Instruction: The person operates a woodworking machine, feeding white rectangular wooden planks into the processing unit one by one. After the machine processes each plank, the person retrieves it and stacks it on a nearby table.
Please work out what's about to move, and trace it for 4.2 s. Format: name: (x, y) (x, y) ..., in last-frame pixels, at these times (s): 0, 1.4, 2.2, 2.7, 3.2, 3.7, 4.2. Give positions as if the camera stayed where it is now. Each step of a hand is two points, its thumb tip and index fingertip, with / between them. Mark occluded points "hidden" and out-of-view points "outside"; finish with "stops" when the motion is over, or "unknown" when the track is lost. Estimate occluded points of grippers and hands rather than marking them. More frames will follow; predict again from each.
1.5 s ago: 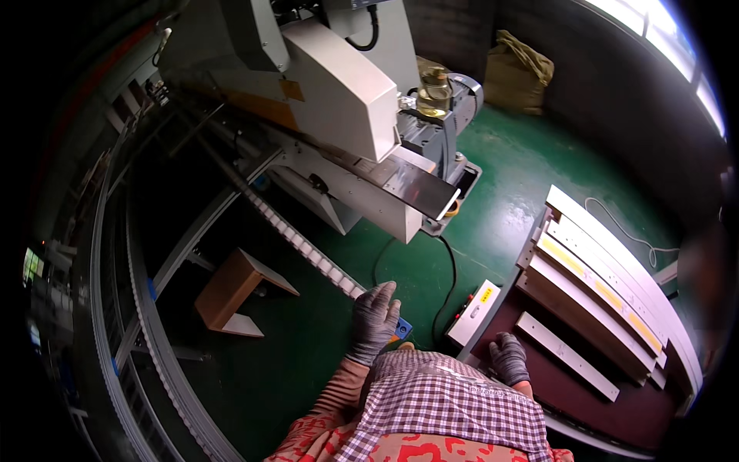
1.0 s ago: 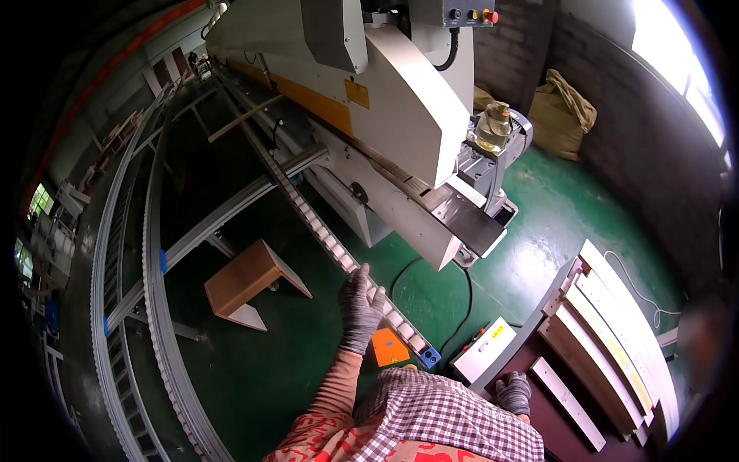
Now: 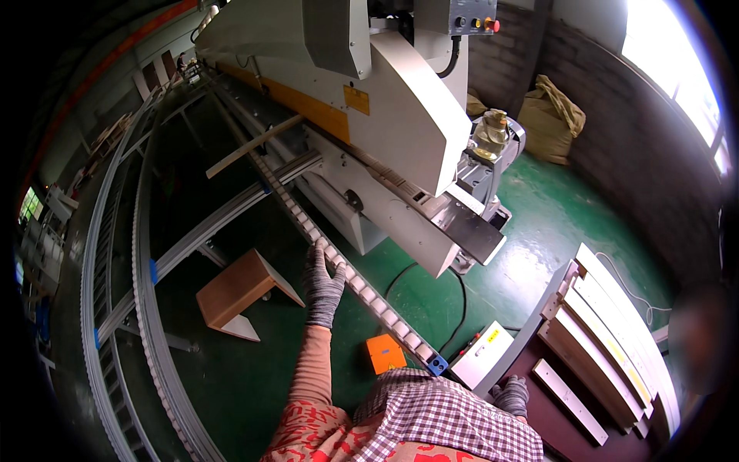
white drilled wooden plank: (254, 144) (319, 196) (504, 335) (589, 406) (585, 405) (571, 398) (572, 400)
left hand: (341, 265)/(321, 238) (310, 205)/(290, 185) (410, 343)/(409, 318) (531, 379)/(549, 355) (524, 378)/(540, 359) (527, 383)/(543, 356) (472, 356)/(475, 343)
right hand: (494, 390)/(512, 381) (491, 387)/(506, 381) (515, 384)/(499, 374) (581, 406)/(571, 403) (573, 410)/(584, 407) (558, 414)/(572, 397) (522, 382)/(534, 363)

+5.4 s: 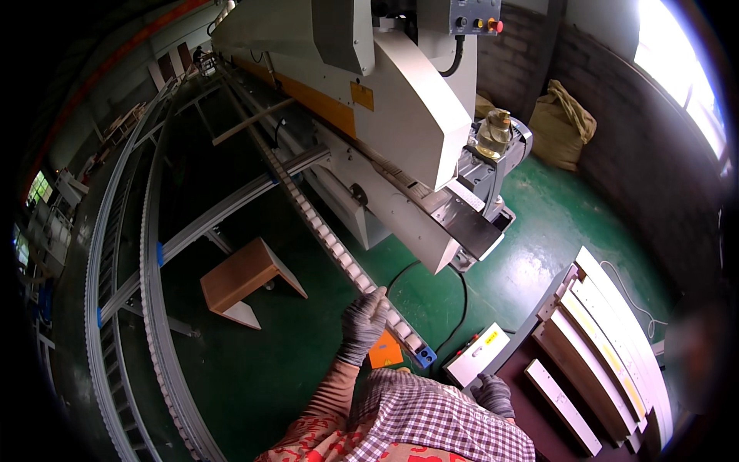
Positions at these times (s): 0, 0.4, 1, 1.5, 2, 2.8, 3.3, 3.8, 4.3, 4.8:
white drilled wooden plank: (253, 120) (253, 120) (253, 120) (253, 120) (323, 186) (490, 331) (589, 417) (576, 415) (573, 415) (567, 410)
left hand: (384, 301)/(383, 290) (374, 296)/(373, 284) (353, 272)/(346, 252) (341, 247)/(321, 217) (313, 194)/(291, 171) (378, 318)/(381, 286) (516, 376)/(534, 358) (518, 386)/(539, 365) (523, 388)/(550, 365) (457, 344)/(464, 327)
right hand: (473, 390)/(481, 377) (473, 390)/(480, 378) (472, 390)/(478, 380) (470, 389)/(478, 380) (469, 388)/(476, 380) (475, 377)/(500, 348) (555, 424)/(571, 407) (562, 435)/(577, 418) (564, 438)/(584, 418) (505, 404)/(513, 394)

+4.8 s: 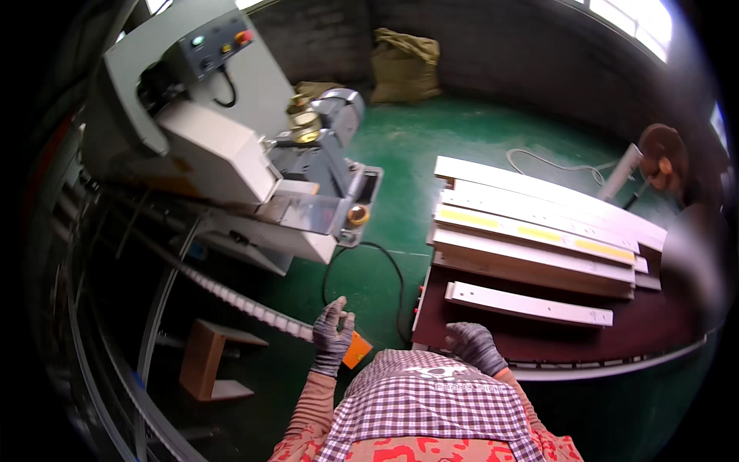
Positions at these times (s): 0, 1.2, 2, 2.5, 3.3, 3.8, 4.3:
white drilled wooden plank: hidden (135, 244) (135, 244) (189, 259) (259, 300) (516, 320) (544, 304)
left hand: (350, 316)/(343, 300) (237, 318)/(218, 309) (211, 313)/(184, 300) (186, 300)/(163, 283) (264, 355)/(252, 336) (409, 332)/(415, 301) (476, 311)/(484, 286)
right hand: (449, 340)/(450, 327) (422, 340)/(426, 331) (424, 338)/(429, 330) (419, 336)/(425, 329) (398, 352)/(400, 338) (491, 330)/(494, 299) (543, 321)/(547, 297)

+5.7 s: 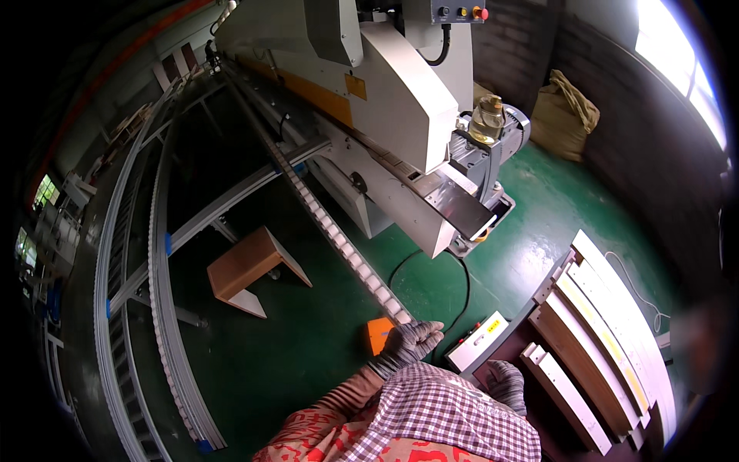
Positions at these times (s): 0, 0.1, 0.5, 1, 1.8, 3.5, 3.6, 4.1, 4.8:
white drilled wooden plank: (572, 398) (572, 398) (572, 398) (574, 401) (613, 461) hidden hidden hidden hidden
left hand: (440, 334)/(440, 324) (449, 339)/(451, 325) (498, 335)/(493, 326) (527, 335)/(518, 315) (587, 432)/(583, 416) (629, 444)/(627, 439) (630, 444)/(628, 439) (637, 431)/(634, 426) (632, 447)/(632, 442)
right hand: (488, 374)/(491, 364) (488, 373)/(489, 365) (559, 417)/(548, 417) (579, 413)/(573, 414) outside unknown

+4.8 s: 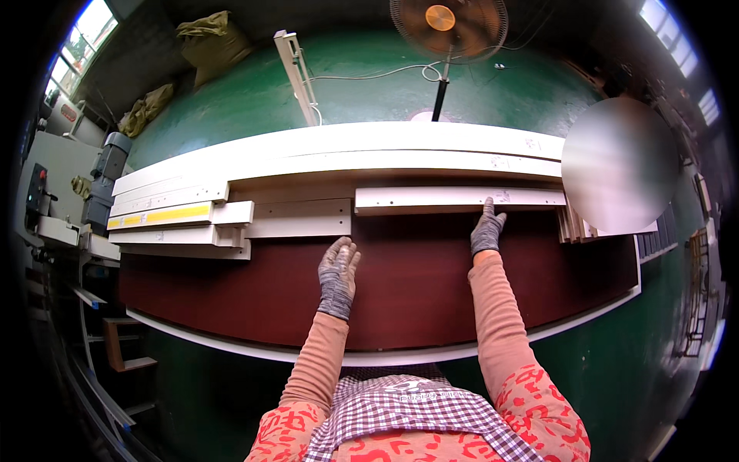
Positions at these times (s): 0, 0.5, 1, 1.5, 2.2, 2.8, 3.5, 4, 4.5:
left hand: (344, 248)/(342, 239) (307, 355)/(317, 352) (271, 413)/(270, 406) (221, 412)/(224, 408) (117, 350)/(111, 345) (97, 306)/(99, 307) (99, 315)/(101, 315) (98, 311)/(101, 313) (98, 304)/(100, 306)
right hand: (486, 198)/(501, 210) (346, 322)/(350, 298) (317, 327)/(335, 301) (203, 332)/(209, 300) (129, 293)/(134, 277) (146, 208)/(154, 208) (147, 190)/(152, 193) (166, 236)/(174, 243) (165, 281)/(171, 290)

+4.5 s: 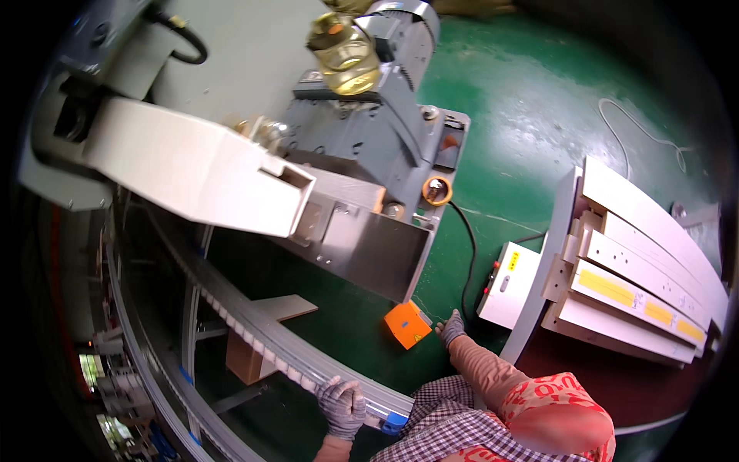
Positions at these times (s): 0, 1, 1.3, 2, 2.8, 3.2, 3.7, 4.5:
left hand: (362, 392)/(358, 388) (396, 366)/(389, 365) (398, 366)/(390, 364) (377, 361)/(368, 364) (374, 363)/(366, 365) (376, 360)/(368, 358) stops
right hand: (458, 308)/(451, 315) (493, 361)/(499, 348) (499, 375)/(508, 356) (481, 383)/(486, 369) (485, 380)/(488, 370) (487, 378)/(489, 369) (490, 374)/(492, 366) (490, 373)/(492, 364)

